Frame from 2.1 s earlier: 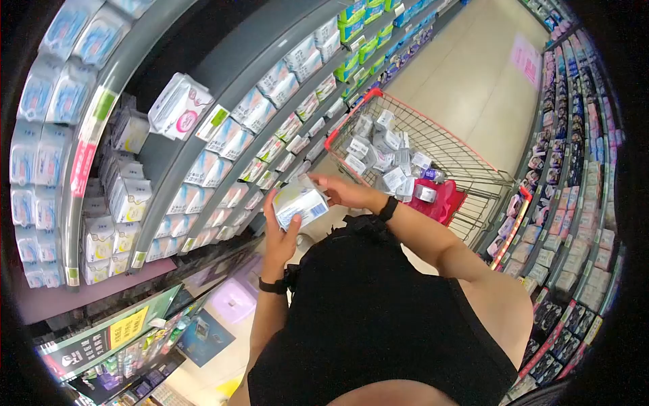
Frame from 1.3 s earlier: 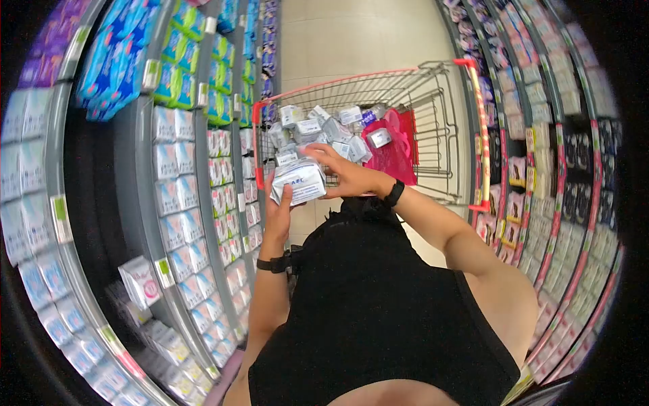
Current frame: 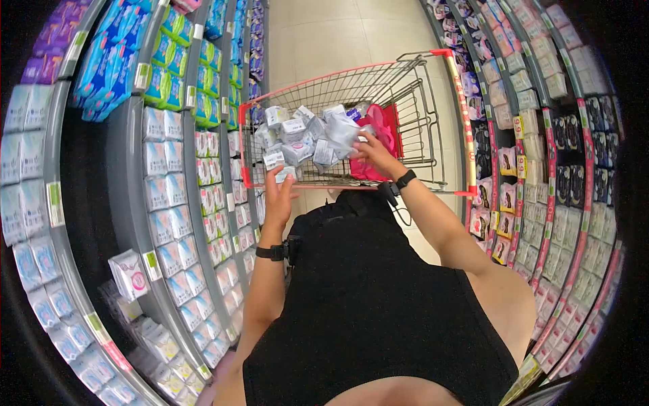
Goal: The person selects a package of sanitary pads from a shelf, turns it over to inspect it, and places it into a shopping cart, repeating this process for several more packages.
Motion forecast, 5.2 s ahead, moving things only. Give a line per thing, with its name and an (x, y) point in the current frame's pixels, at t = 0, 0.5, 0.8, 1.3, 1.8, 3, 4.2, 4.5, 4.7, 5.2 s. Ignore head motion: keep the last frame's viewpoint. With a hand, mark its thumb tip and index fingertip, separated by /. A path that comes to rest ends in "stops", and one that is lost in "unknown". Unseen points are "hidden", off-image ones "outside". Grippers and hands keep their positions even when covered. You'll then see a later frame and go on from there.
white and yellow sanitary pad package: (126, 306) (126, 306) (126, 306) (126, 306) (125, 309) (288, 330) (256, 347) (260, 341) (258, 349) (246, 345)
left hand: (288, 175)/(284, 167) (285, 230)/(283, 223) (260, 300)/(257, 293) (265, 353)/(266, 350) (273, 365)/(273, 362) (293, 344)/(274, 334) (263, 358)/(245, 350) (268, 361)/(251, 354) (257, 357)/(249, 348) (249, 362)/(237, 355)
right hand: (356, 143)/(353, 137) (309, 174)/(305, 178) (240, 270)/(237, 267) (153, 350)/(143, 351) (136, 310)/(112, 306) (271, 315)/(278, 319) (262, 347)/(254, 332) (258, 330)/(259, 327) (257, 352)/(245, 348) (238, 337)/(236, 331)

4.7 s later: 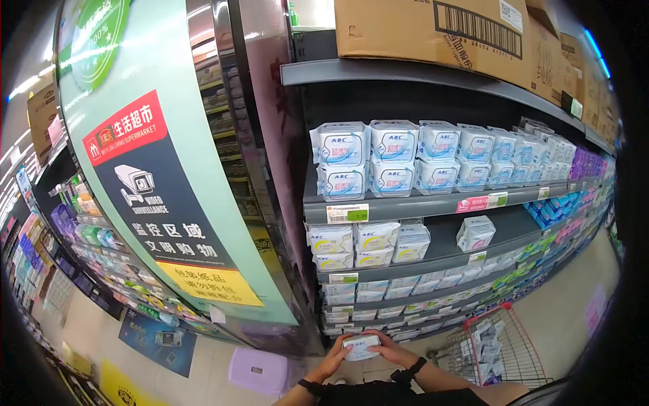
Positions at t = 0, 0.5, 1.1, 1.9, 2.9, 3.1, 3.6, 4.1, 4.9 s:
white and yellow sanitary pad package: (361, 347) (369, 335) (338, 345) (356, 346) (494, 347) (491, 353) (500, 333) hidden hidden
left hand: (352, 346)/(351, 334) (363, 340)/(356, 323) (331, 344)/(328, 335) (356, 352)/(343, 330) (495, 347)/(508, 333) (491, 350)/(504, 336) (501, 327)/(503, 316) (493, 334)/(495, 330) (411, 334)/(410, 333)
right hand: (367, 348)/(363, 333) (386, 328)/(377, 323) (346, 356)/(338, 331) (371, 338)/(366, 338) (497, 349)/(490, 337) (495, 357)/(485, 349) (507, 337)/(497, 336) (480, 337)/(476, 334) (443, 286)/(441, 286)

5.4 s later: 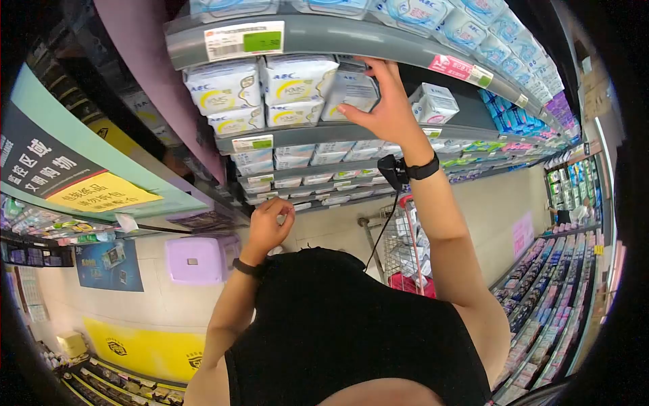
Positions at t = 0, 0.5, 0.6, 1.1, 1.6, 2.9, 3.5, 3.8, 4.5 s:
white and yellow sanitary pad package: (299, 78) (299, 78) (299, 78) (296, 132) (278, 148) (405, 221) (426, 221) (447, 222) (464, 231)
left hand: (291, 212)/(289, 210) (262, 224)/(260, 223) (271, 225)/(270, 223) (325, 199)/(306, 158) (283, 157)/(293, 131) (397, 236)/(386, 199) (418, 214)/(402, 204) (445, 235)/(436, 204) (456, 236)/(463, 219)
right hand: (343, 106)/(356, 53) (333, 114)/(350, 70) (338, 115)/(356, 75) (355, 124)/(366, 92) (358, 122)/(366, 88) (415, 209)/(396, 207) (435, 229)/(430, 216) (453, 221)/(434, 218) (460, 236)/(457, 222)

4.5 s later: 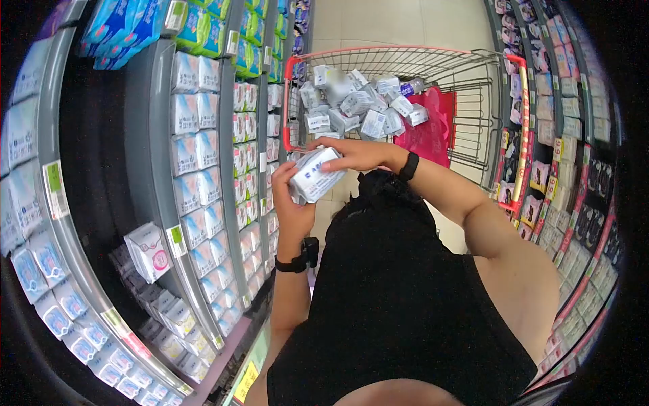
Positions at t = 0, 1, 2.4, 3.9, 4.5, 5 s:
white and yellow sanitary pad package: (316, 174) (323, 153) hidden hidden hidden hidden
white and yellow sanitary pad package: hidden hidden hidden hidden (145, 281) (170, 339)
left hand: (321, 187)/(295, 167) (334, 175)/(295, 143) (275, 306)/(270, 300) (279, 352)/(280, 351) (277, 345)/(278, 344) (278, 329)/(276, 328)
right hand: (325, 178)/(310, 146) (352, 169)/(335, 124) (253, 278)/(252, 272) (129, 278)/(122, 269) (140, 292)/(129, 284) (176, 340)/(156, 338)

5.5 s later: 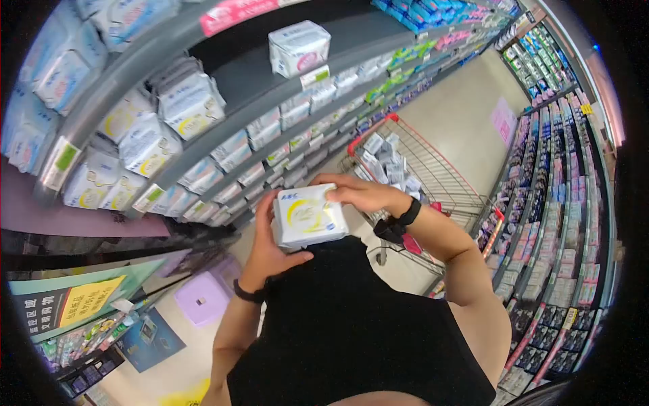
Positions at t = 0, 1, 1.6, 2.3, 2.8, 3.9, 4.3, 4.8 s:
white and yellow sanitary pad package: (309, 215) (376, 183) (380, 197) (403, 193) (400, 189) stops
left hand: (309, 245)/(276, 192) (383, 196)/(359, 169) (385, 209)/(357, 190) (406, 203)/(388, 179) (401, 196)/(385, 177) (408, 201)/(382, 174) (405, 197)/(382, 177) (410, 203)/(378, 178)
right hand: (326, 196)/(312, 189) (399, 173)/(375, 165) (393, 215)/(364, 175) (408, 203)/(395, 175) (405, 198)/(393, 173) (411, 202)/(391, 168) (413, 207)/(393, 159) (405, 208)/(388, 169)

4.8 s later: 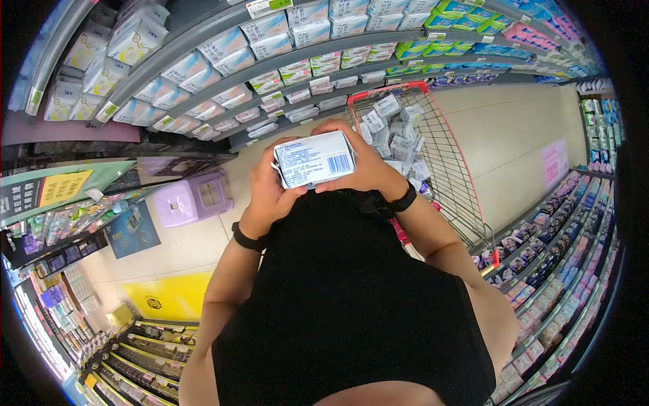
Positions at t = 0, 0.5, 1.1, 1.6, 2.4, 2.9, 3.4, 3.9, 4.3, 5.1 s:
white and yellow sanitary pad package: (314, 160) (316, 167) (321, 163) (326, 163) (379, 157) (373, 154) (369, 160) (386, 158) (404, 160) hidden
left hand: (320, 191)/(291, 140) (324, 186)/(297, 146) (324, 187)/(299, 147) (324, 181)/(303, 145) (365, 182)/(364, 116) (336, 154)/(336, 147) (358, 135)/(361, 127) (376, 142)/(374, 142) (388, 144)/(383, 161) (301, 141)/(309, 142)
right hand: (319, 194)/(316, 133) (323, 197)/(322, 147) (334, 184)/(332, 136) (344, 190)/(344, 134) (412, 160)/(405, 134) (405, 165)/(414, 137) (397, 171)/(384, 171) (411, 168)/(400, 159) (411, 182)/(400, 176) (325, 139)/(314, 140)

